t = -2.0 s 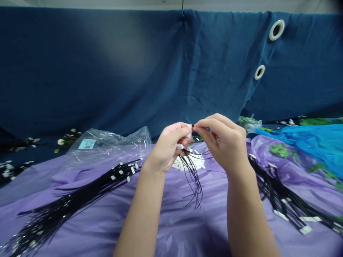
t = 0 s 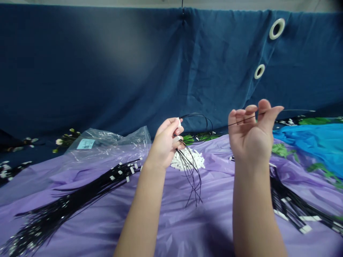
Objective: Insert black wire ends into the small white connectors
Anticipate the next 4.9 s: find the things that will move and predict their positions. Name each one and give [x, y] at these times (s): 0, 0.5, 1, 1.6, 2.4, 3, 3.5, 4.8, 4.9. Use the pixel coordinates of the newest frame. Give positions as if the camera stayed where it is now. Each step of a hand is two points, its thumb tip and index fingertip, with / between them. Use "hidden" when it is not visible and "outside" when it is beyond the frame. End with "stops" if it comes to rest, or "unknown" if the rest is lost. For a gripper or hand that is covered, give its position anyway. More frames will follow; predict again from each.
black wire harness with white connectors: [185, 143] [188, 145] [187, 145] [187, 146] [186, 148] [183, 146] [171, 138] [183, 143] [184, 144]
left hand: [182, 119]/[182, 121] [186, 118]/[186, 120] [188, 119]/[188, 118] [188, 119]/[188, 119] [189, 123]/[190, 128] [183, 119]/[183, 122] [161, 117]/[162, 117] [178, 118]/[178, 120] [180, 118]/[181, 121]
right hand: [280, 100]/[253, 104] [211, 127]/[210, 130] [211, 129]/[208, 132] [213, 130]/[208, 131] [202, 126]/[199, 127] [198, 124]/[198, 119] [184, 153]/[183, 157] [275, 105]/[253, 99] [226, 120]/[222, 118]

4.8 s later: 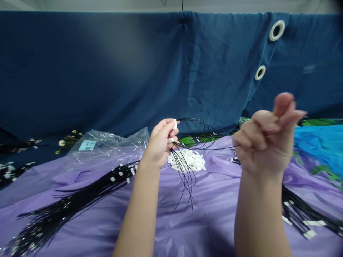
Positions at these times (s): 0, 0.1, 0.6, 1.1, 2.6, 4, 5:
left hand: [178, 120]/[178, 122] [180, 120]/[180, 123] [183, 121]/[184, 126] [185, 122]/[185, 128] [177, 119]/[178, 121] [174, 120]/[175, 122] [185, 120]/[187, 124]
right hand: [273, 108]/[251, 102] [225, 123]/[221, 120] [203, 128]/[199, 130] [202, 128]/[199, 130] [201, 127]/[200, 127] [283, 105]/[270, 101] [200, 128]/[199, 132]

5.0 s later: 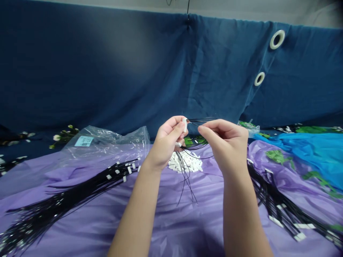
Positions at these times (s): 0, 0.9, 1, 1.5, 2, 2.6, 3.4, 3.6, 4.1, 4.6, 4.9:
black wire harness with white connectors: [187, 148] [186, 151] [187, 151] [190, 152] [173, 132] [175, 140] [165, 145] [164, 147] [170, 154] [161, 140] [170, 140]
left hand: [187, 120]/[188, 125] [190, 124]/[189, 127] [190, 125]/[189, 128] [195, 126]/[191, 133] [161, 121]/[162, 121] [164, 115]/[161, 117] [158, 114]/[159, 118] [157, 114]/[159, 116] [162, 116]/[164, 118] [154, 117]/[155, 119] [164, 118]/[165, 119]
right hand: [201, 129]/[200, 133] [206, 128]/[199, 131] [205, 128]/[200, 131] [203, 129]/[197, 134] [191, 130]/[199, 142] [182, 148]/[187, 160] [165, 160]/[167, 164] [166, 157]/[165, 159] [161, 152]/[172, 160] [215, 129]/[209, 125] [232, 115]/[227, 117]

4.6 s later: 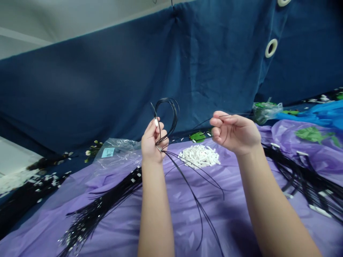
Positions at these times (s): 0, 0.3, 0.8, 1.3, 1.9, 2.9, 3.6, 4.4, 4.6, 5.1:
black wire harness with white connectors: [168, 141] [177, 140] [186, 138] [200, 149] [197, 151] [198, 149] [185, 138] [182, 138] [183, 138] [176, 136]
left hand: [157, 120]/[159, 122] [167, 119]/[168, 120] [174, 117]/[172, 121] [193, 118]/[192, 119] [191, 118]/[193, 119] [195, 119]/[192, 122] [174, 116]/[172, 122] [172, 117]/[171, 122] [171, 116]/[169, 121] [160, 117]/[157, 121]
right hand: [220, 120]/[213, 117] [238, 101]/[233, 104] [310, 102]/[283, 111] [212, 122]/[215, 126] [213, 122]/[216, 128] [201, 128]/[198, 128] [190, 145]/[187, 151] [188, 147]/[190, 153] [188, 146]/[189, 152] [190, 158]/[179, 157]

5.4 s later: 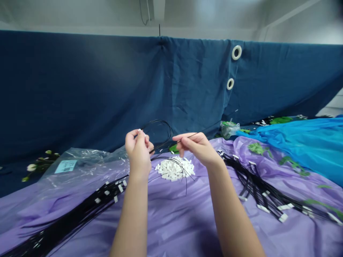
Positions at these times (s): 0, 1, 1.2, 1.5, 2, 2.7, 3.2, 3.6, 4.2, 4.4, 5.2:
black wire harness with white connectors: [158, 148] [172, 148] [173, 148] [170, 152] [170, 156] [170, 157] [169, 157] [169, 157] [169, 158] [169, 158] [165, 155]
left hand: [144, 129]/[141, 132] [167, 129]/[161, 127] [167, 130]/[160, 126] [166, 130]/[161, 130] [164, 131]/[163, 131] [165, 131]/[164, 130] [164, 131]/[163, 131] [164, 131]/[163, 132] [164, 131]/[163, 131] [165, 132]/[164, 131] [158, 129]/[156, 130]
right hand: [181, 139]/[173, 141] [181, 127]/[181, 131] [178, 128]/[181, 132] [178, 134]/[181, 137] [176, 138]/[177, 141] [176, 140]/[176, 144] [176, 139]/[175, 143] [177, 138]/[176, 141] [178, 139]/[176, 142] [176, 140]/[174, 143] [178, 142]/[176, 139]

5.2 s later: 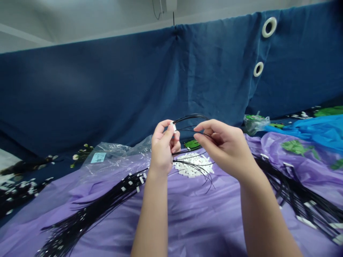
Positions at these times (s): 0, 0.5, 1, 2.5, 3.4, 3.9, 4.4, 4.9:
black wire harness with white connectors: [183, 151] [179, 145] [173, 141] [183, 149] [181, 151] [182, 152] [183, 154] [187, 154]
left hand: [175, 123]/[173, 125] [163, 123]/[164, 125] [157, 128]/[161, 125] [170, 124]/[169, 125] [170, 124]/[172, 124] [172, 123]/[173, 125] [179, 125]/[180, 127] [183, 125]/[183, 127]
right hand: [198, 137]/[195, 134] [204, 137]/[210, 148] [184, 162]/[185, 167] [241, 113]/[235, 111] [200, 140]/[194, 144] [198, 137]/[190, 139] [192, 135]/[187, 137] [193, 133]/[189, 135]

